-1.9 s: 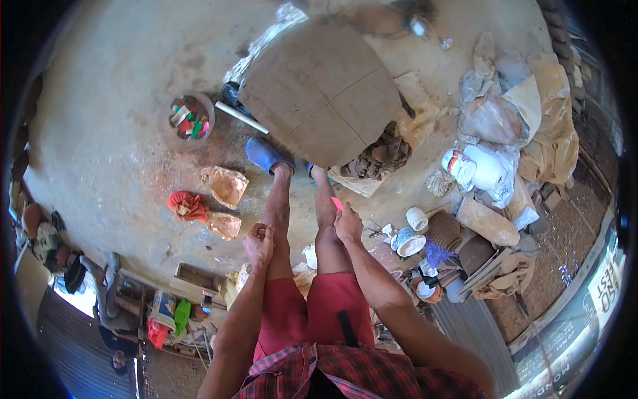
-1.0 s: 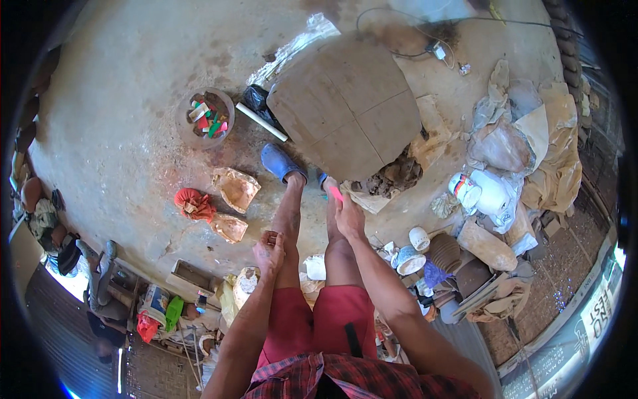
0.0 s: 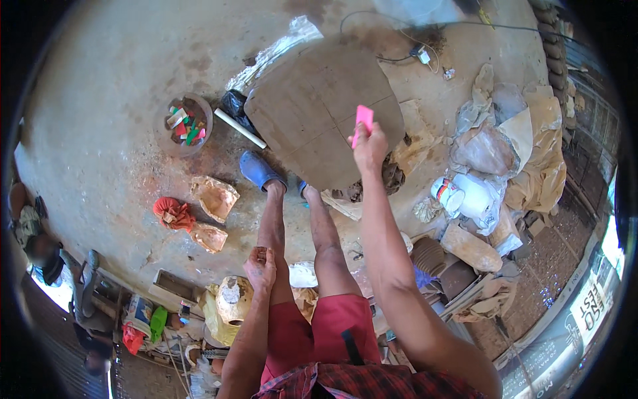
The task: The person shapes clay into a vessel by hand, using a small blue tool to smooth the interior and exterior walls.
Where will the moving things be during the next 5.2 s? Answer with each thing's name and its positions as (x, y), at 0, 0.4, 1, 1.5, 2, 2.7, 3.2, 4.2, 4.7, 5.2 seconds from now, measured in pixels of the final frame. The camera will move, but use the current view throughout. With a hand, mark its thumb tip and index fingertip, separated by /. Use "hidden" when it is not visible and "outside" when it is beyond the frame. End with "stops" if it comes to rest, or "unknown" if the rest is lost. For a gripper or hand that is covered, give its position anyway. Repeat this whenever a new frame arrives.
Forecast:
pink plastic scraper: (363, 123) (384, 97) (325, 138) (275, 189) (315, 136) (304, 57) (315, 62) (380, 186) (365, 145) (389, 95)
left hand: (269, 250)/(266, 253) (259, 247)/(256, 250) (257, 245)/(253, 248) (256, 244)/(255, 248) (257, 245)/(255, 249) (276, 251)/(273, 254) (296, 253)/(293, 255) (308, 251)/(304, 253) (286, 251)/(285, 250) (237, 244)/(235, 239)
right hand: (360, 122)/(361, 127) (386, 92)/(381, 98) (326, 133)/(327, 136) (272, 186)/(278, 188) (314, 144)/(318, 143) (305, 63)/(314, 62) (314, 68)/(321, 69) (383, 186)/(388, 184) (364, 139)/(364, 146) (394, 89)/(386, 91)

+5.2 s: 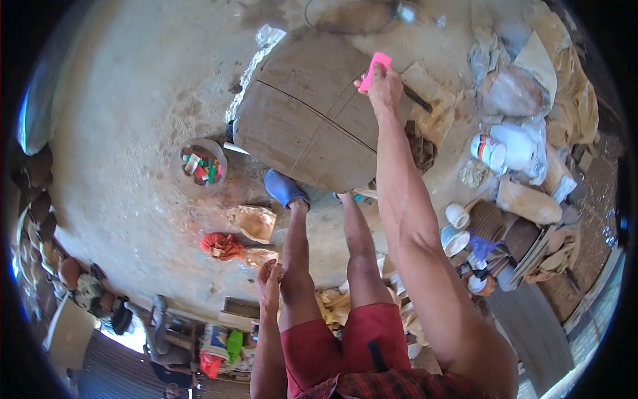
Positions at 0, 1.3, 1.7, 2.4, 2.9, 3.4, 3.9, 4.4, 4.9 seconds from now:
pink plastic scraper: (375, 71) (352, 113) (336, 143) (293, 218) (287, 167) stops
flat clay slab: (276, 122) (276, 122) (276, 122) (276, 122) (276, 122) (273, 122) (278, 125) (309, 192) (329, 276)
left hand: (276, 265)/(275, 260) (267, 267)/(267, 262) (266, 268)/(268, 263) (266, 270)/(267, 263) (273, 199)/(262, 191) (257, 141)/(241, 146) (257, 128)/(256, 133) (317, 218)/(301, 204) (343, 291)/(334, 283)
right hand: (377, 62)/(371, 67) (343, 104)/(342, 112) (324, 136)/(322, 142) (282, 215)/(288, 215) (312, 217)/(316, 214) (403, 223)/(403, 215) (400, 216)/(398, 207) (383, 175)/(377, 158) (332, 266)/(324, 247)

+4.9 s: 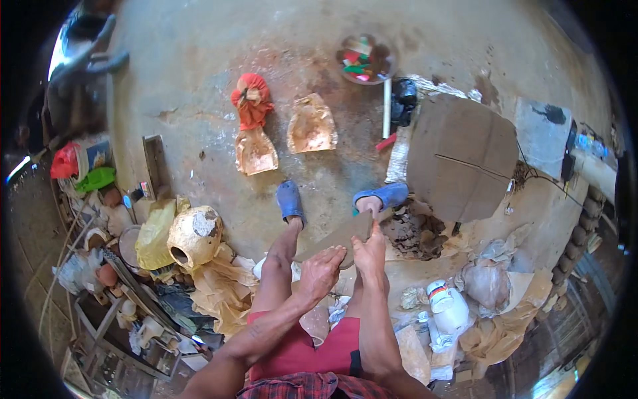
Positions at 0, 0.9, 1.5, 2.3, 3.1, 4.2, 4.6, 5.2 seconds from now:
flat clay slab: (339, 239) (360, 175) (316, 132) stops
left hand: (336, 265)/(345, 249) (321, 164)/(333, 153) (301, 143)/(298, 128) (301, 136)/(293, 122) (298, 121)/(286, 108) (302, 116)/(300, 101) (302, 118)/(299, 102) (299, 121)/(297, 103)
right hand: (359, 235)/(377, 214) (360, 185)/(379, 158) (332, 130)/(338, 115) (327, 128)/(335, 116) (327, 130)/(336, 119) (324, 123)/(330, 104) stops

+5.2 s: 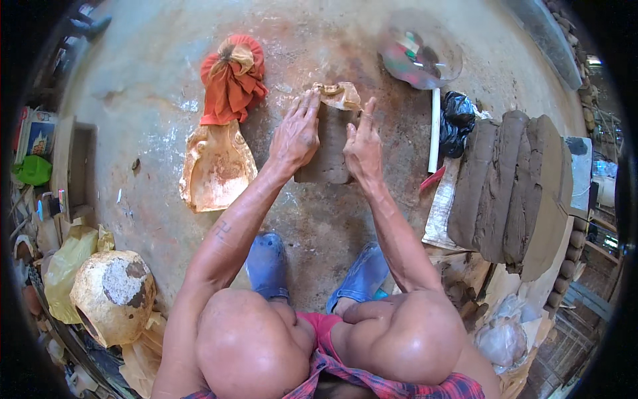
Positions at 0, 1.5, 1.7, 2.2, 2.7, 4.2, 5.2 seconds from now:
flat clay slab: (545, 239) (535, 225) (534, 222) (531, 229) (510, 184) (228, 176) (236, 170)
left hand: (310, 121)/(314, 88) (264, 113)/(240, 83) (247, 123)/(218, 90) (232, 128)/(204, 93) (294, 160)/(291, 103) (187, 170)/(187, 161) (207, 150)/(199, 119)
right hand: (351, 125)/(376, 96) (519, 200)/(545, 201) (532, 216)/(548, 212) (555, 242)/(562, 236) (570, 212)/(579, 173) (253, 173)/(276, 151) (250, 161)/(264, 148)

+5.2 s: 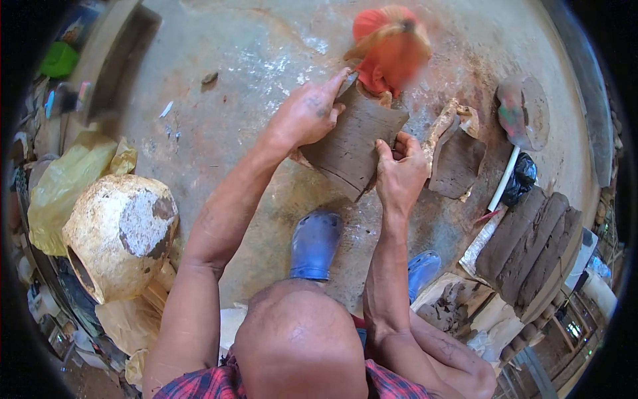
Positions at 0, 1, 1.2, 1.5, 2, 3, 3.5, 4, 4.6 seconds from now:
flat clay slab: (354, 142) (348, 145) (351, 147) (346, 176) (378, 246) (428, 258) (423, 263) (422, 261) (434, 269)
plaster mold half: (371, 98) (360, 98) (362, 96) (357, 134) (388, 205) (456, 241) (448, 236) (447, 235) (453, 246)
left hand: (339, 108)/(342, 69) (332, 115)/(332, 83) (332, 118)/(327, 86) (328, 153)/(315, 115) (373, 237)/(344, 189) (448, 236)/(443, 206) (445, 233)/(443, 208) (443, 227)/(439, 207) (448, 233)/(451, 219)
right hand: (381, 143)/(396, 136) (367, 143)/(405, 126) (368, 141)/(404, 122) (367, 169)/(399, 148) (397, 236)/(412, 218) (447, 256)/(464, 257) (466, 266)/(484, 249) (459, 261)/(477, 243) (456, 272)/(444, 258)

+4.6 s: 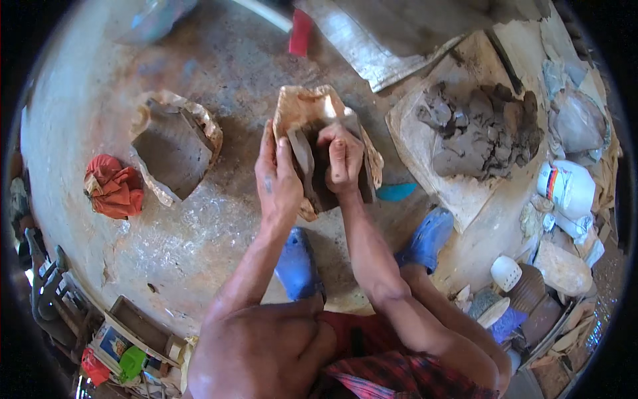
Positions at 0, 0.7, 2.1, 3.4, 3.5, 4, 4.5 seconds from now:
flat clay slab: (329, 172) (309, 183) (335, 168) (337, 165) (335, 164) (326, 164) (329, 164)
plaster mold half: (314, 120) (305, 132) (310, 121) (326, 114) (324, 113) (320, 119) (331, 119)
left hand: (277, 136)/(273, 116) (264, 161)/(265, 145) (290, 137)/(287, 122) (288, 132)/(284, 117) (285, 133)/(282, 118) (280, 133)/(279, 118) (278, 134)/(278, 119)
right hand: (340, 142)/(320, 147) (336, 161)/(317, 187) (330, 121)/(348, 70) (357, 131)/(383, 109) (347, 130)/(371, 107) (356, 122)/(365, 115) (517, 145)/(527, 145)

